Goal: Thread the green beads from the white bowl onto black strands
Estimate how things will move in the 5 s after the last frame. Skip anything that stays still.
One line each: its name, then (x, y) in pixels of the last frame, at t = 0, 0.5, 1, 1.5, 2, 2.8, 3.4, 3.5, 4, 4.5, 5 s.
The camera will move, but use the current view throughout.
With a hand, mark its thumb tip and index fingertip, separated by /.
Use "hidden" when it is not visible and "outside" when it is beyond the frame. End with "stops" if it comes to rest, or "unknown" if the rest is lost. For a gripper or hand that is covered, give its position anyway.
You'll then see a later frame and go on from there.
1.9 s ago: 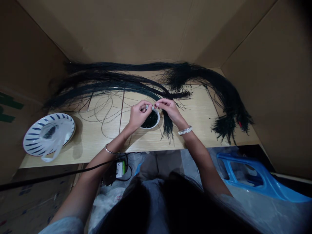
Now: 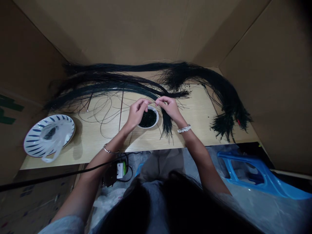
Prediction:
left hand: (149, 100)/(151, 104) (136, 95)/(151, 103) (138, 96)/(152, 105) (141, 95)/(148, 101) (143, 107)/(145, 102) (148, 107)/(148, 101) (153, 107)/(152, 109) stops
right hand: (155, 101)/(155, 105) (152, 105)/(154, 107) (151, 107)/(152, 109) (154, 104)/(155, 106) (159, 99)/(159, 101) (155, 103)/(156, 105) (151, 106)/(152, 108) stops

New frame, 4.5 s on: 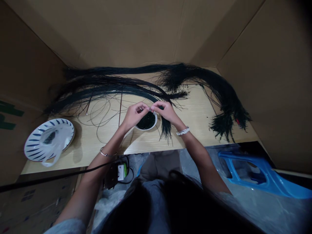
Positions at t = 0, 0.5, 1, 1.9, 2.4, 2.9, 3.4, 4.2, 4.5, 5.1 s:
small green bead: hidden hidden hidden hidden hidden (147, 118) (147, 111) stops
left hand: (150, 108)/(149, 110) (150, 109)/(148, 111) (148, 108)/(147, 109) (148, 108)/(147, 110) (144, 111)/(142, 112) (142, 112)/(141, 114) stops
right hand: (151, 107)/(152, 111) (150, 108)/(151, 112) (151, 109)/(151, 112) (151, 119)/(148, 116) (148, 119)/(147, 119) (147, 121)/(146, 120) (146, 112)/(143, 111) stops

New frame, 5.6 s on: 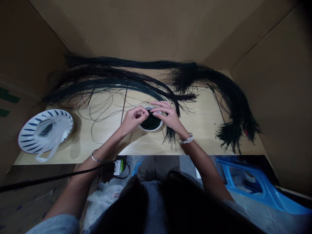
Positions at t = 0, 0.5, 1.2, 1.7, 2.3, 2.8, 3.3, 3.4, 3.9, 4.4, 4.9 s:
small green bead: hidden hidden hidden hidden hidden hidden hidden (151, 118) (155, 111) stops
right hand: (153, 113)/(149, 112) (152, 114)/(149, 112) (153, 113)/(149, 114) (154, 111)/(152, 114) (153, 113)/(151, 113) (160, 107)/(159, 104) (152, 122)/(151, 121) (151, 120)/(151, 120) (155, 112)/(152, 110) stops

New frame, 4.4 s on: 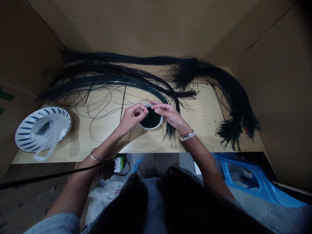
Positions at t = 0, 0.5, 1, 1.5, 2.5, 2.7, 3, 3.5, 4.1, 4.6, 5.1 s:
right hand: (155, 111)/(152, 108) (154, 112)/(152, 108) (154, 111)/(151, 108) (154, 110)/(150, 109) (152, 112)/(150, 111) (151, 113)/(149, 111) (151, 112)/(150, 110) (150, 112)/(151, 113) (151, 112)/(152, 113) (154, 112)/(152, 112) (153, 118)/(152, 118)

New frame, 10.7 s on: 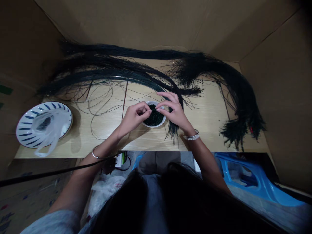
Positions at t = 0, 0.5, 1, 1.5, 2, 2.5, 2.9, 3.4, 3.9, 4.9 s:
right hand: (156, 110)/(156, 109) (155, 110)/(155, 110) (155, 110)/(154, 110) (155, 110)/(154, 111) (155, 110)/(154, 111) (155, 111)/(155, 111) (155, 109)/(155, 110) (155, 111)/(155, 112) (156, 116)/(155, 116) (154, 114)/(153, 112)

